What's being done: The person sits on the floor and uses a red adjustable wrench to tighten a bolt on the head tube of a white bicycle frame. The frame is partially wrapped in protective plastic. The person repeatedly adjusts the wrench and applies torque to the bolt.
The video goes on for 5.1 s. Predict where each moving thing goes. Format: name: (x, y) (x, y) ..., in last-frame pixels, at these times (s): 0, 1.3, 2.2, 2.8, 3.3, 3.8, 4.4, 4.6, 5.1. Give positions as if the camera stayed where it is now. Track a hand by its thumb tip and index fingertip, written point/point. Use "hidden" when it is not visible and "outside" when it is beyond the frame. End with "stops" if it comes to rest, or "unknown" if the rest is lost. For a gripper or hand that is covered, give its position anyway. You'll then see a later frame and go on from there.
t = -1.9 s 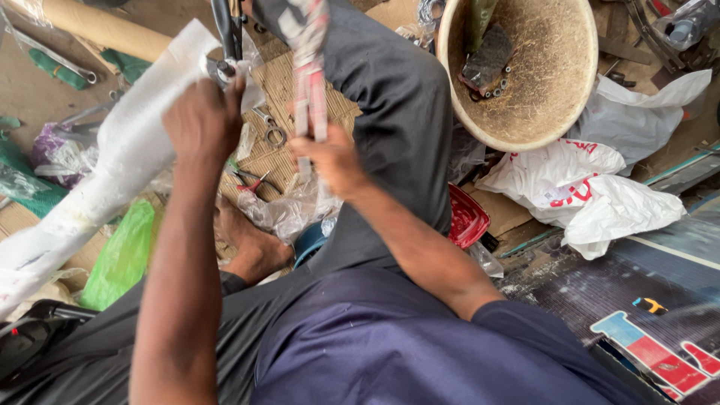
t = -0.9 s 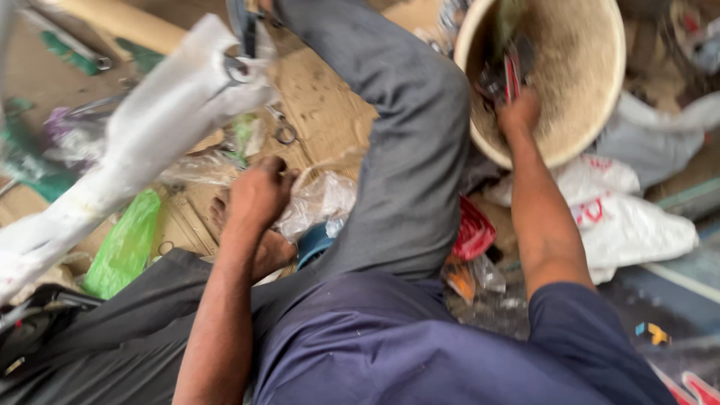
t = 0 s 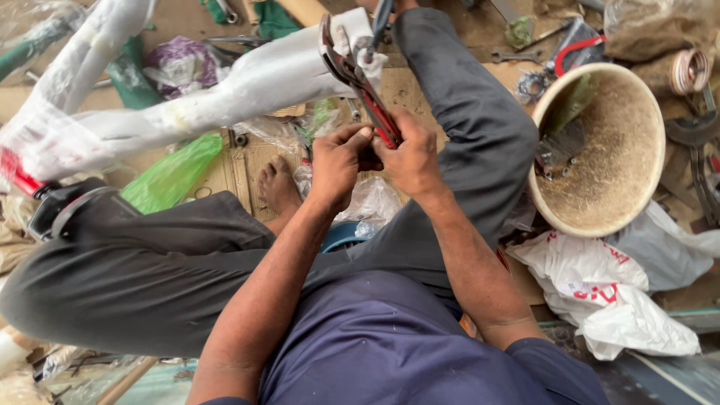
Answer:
red-handled adjustable pliers wrench: (369, 99) (374, 143) (347, 192) (350, 189) (368, 134) (360, 115) (370, 114) (379, 111) (378, 114)
left hand: (367, 130)/(377, 129) (337, 84)/(345, 84) (309, 149)/(321, 145) (293, 142)/(293, 138) (352, 75)/(353, 77) (352, 67)/(347, 69) (349, 69)/(351, 70) (349, 71)/(348, 72) (356, 72)/(355, 74)
right hand: (376, 134)/(385, 116) (370, 199)/(356, 153) (378, 257)/(345, 229) (359, 249)/(335, 206) (364, 183)/(349, 139) (358, 152)/(342, 120) (371, 155)/(354, 151) (390, 151)/(373, 150) (376, 137)/(359, 157)

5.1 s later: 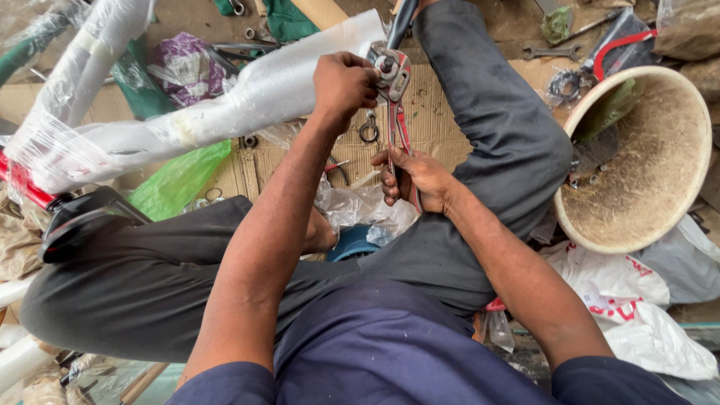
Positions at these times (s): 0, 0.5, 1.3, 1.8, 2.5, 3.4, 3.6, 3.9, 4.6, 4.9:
red-handled adjustable pliers wrench: (396, 118) (399, 127) (379, 149) (386, 150) (432, 132) (429, 135) (414, 138) (392, 141) (376, 120) (374, 119)
left hand: (374, 71)/(372, 72) (373, 81)/(379, 78) (370, 135)/(376, 145) (380, 139)/(386, 148) (372, 132)/(373, 127) (381, 147)/(384, 143) (374, 146)/(372, 144) (342, 96)/(339, 105) (366, 67)/(367, 67) (365, 69)/(364, 69)
right hand: (393, 144)/(373, 163) (392, 169)/(373, 169) (379, 201)/(364, 184) (393, 210)/(373, 187) (410, 187)/(399, 153) (409, 191)/(397, 158) (403, 193)/(387, 162) (392, 192)/(369, 155) (378, 180)/(352, 142) (378, 178)/(352, 142)

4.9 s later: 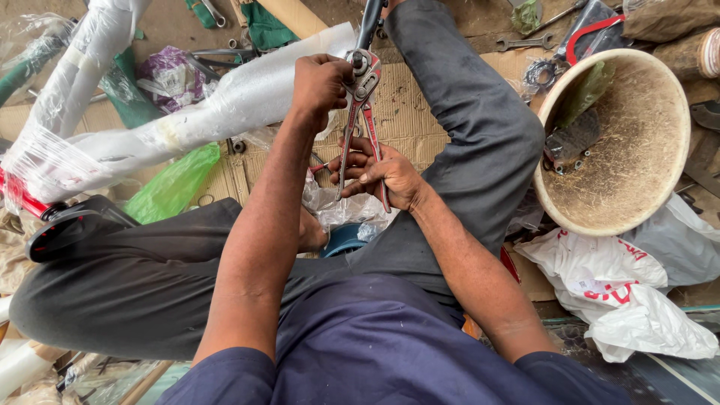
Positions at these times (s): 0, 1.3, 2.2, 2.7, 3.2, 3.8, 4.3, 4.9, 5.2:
red-handled adjustable pliers wrench: (360, 118) (395, 113) (370, 114) (387, 115) (388, 117) (391, 124) (388, 136) (407, 127) (353, 144)
round silver headset nut: (358, 62) (360, 67) (358, 61) (358, 62) (354, 67) (361, 75) (367, 81) stops
left hand: (350, 72)/(349, 72) (351, 75)/(353, 75) (351, 72)/(349, 74) (391, 106)/(387, 113) (400, 86)/(399, 111) (399, 95)/(402, 118) (401, 110)/(389, 137) (416, 93)/(424, 118) (384, 120)/(367, 141)
right hand: (367, 175)/(341, 142) (405, 136)/(389, 144) (385, 155)/(358, 134) (394, 137)/(382, 149) (395, 166)/(386, 168) (407, 146)/(392, 171) (380, 189)/(377, 180) (436, 171)/(418, 171) (335, 182)/(322, 172)

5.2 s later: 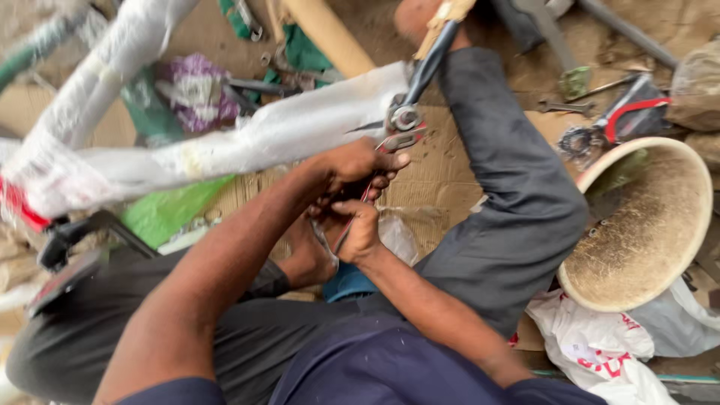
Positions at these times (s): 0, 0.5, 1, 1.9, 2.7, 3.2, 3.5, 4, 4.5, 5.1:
red-handled adjustable pliers wrench: (369, 171) (430, 167) (395, 166) (425, 161) (419, 160) (377, 172) (422, 159) (381, 172) (422, 164) (381, 149)
round silver headset nut: (406, 117) (405, 125) (408, 113) (407, 115) (404, 113) (410, 119) (404, 114) (407, 118) (406, 112) (404, 94)
left hand: (409, 155)/(386, 173) (446, 137)/(447, 165) (422, 148)/(412, 171) (445, 142)/(440, 170) (441, 139)/(437, 142) (412, 158)/(388, 172) (441, 141)/(438, 162) (412, 151)/(392, 168) (445, 137)/(438, 161) (392, 103)/(362, 107)
right hand: (342, 207)/(330, 192) (450, 222)/(440, 222) (379, 199)/(367, 195) (440, 207)/(424, 205) (430, 202)/(415, 198) (343, 196)/(334, 193) (439, 201)/(421, 207) (345, 189)/(337, 188) (426, 220)/(418, 219) (369, 166)/(346, 180)

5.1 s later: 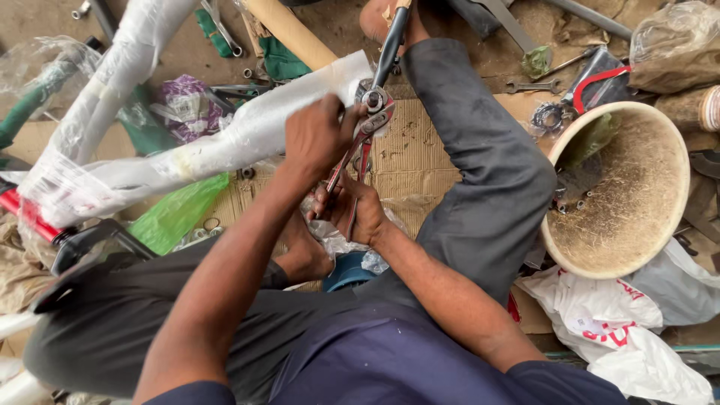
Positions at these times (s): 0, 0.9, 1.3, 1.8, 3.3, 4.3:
red-handled adjustable pliers wrench: (358, 152) (363, 143) (362, 146) (385, 146) (358, 169) (363, 171)
round silver headset nut: (374, 101) hidden hidden (365, 99) (384, 119) (376, 119)
left hand: (363, 110)/(338, 117) (375, 80)/(360, 88) (382, 80)/(362, 88) (352, 107)/(366, 127) (390, 152)/(373, 171) (386, 156)/(373, 178)
right hand: (348, 168)/(328, 183) (354, 161)/(325, 172) (356, 159)/(326, 171) (392, 166)/(370, 184) (338, 188)/(326, 192) (339, 198)/(331, 197)

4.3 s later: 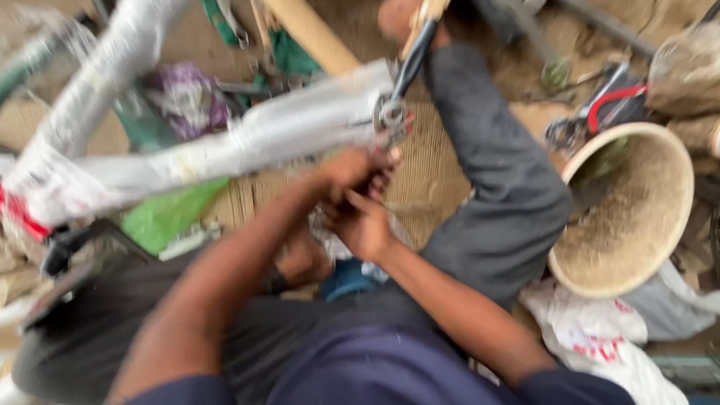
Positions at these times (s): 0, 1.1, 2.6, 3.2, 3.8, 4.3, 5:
red-handled adjustable pliers wrench: (375, 166) (431, 159) (445, 172) (495, 154) stops
left hand: (399, 153)/(384, 174) (440, 128)/(443, 157) (376, 111)/(380, 105) (400, 79)/(389, 64) (407, 68)/(376, 76) (393, 62)/(373, 70) (399, 64)/(376, 77)
right hand: (348, 194)/(339, 192) (449, 206)/(432, 211) (450, 232)/(419, 201) (467, 188)/(458, 162) stops

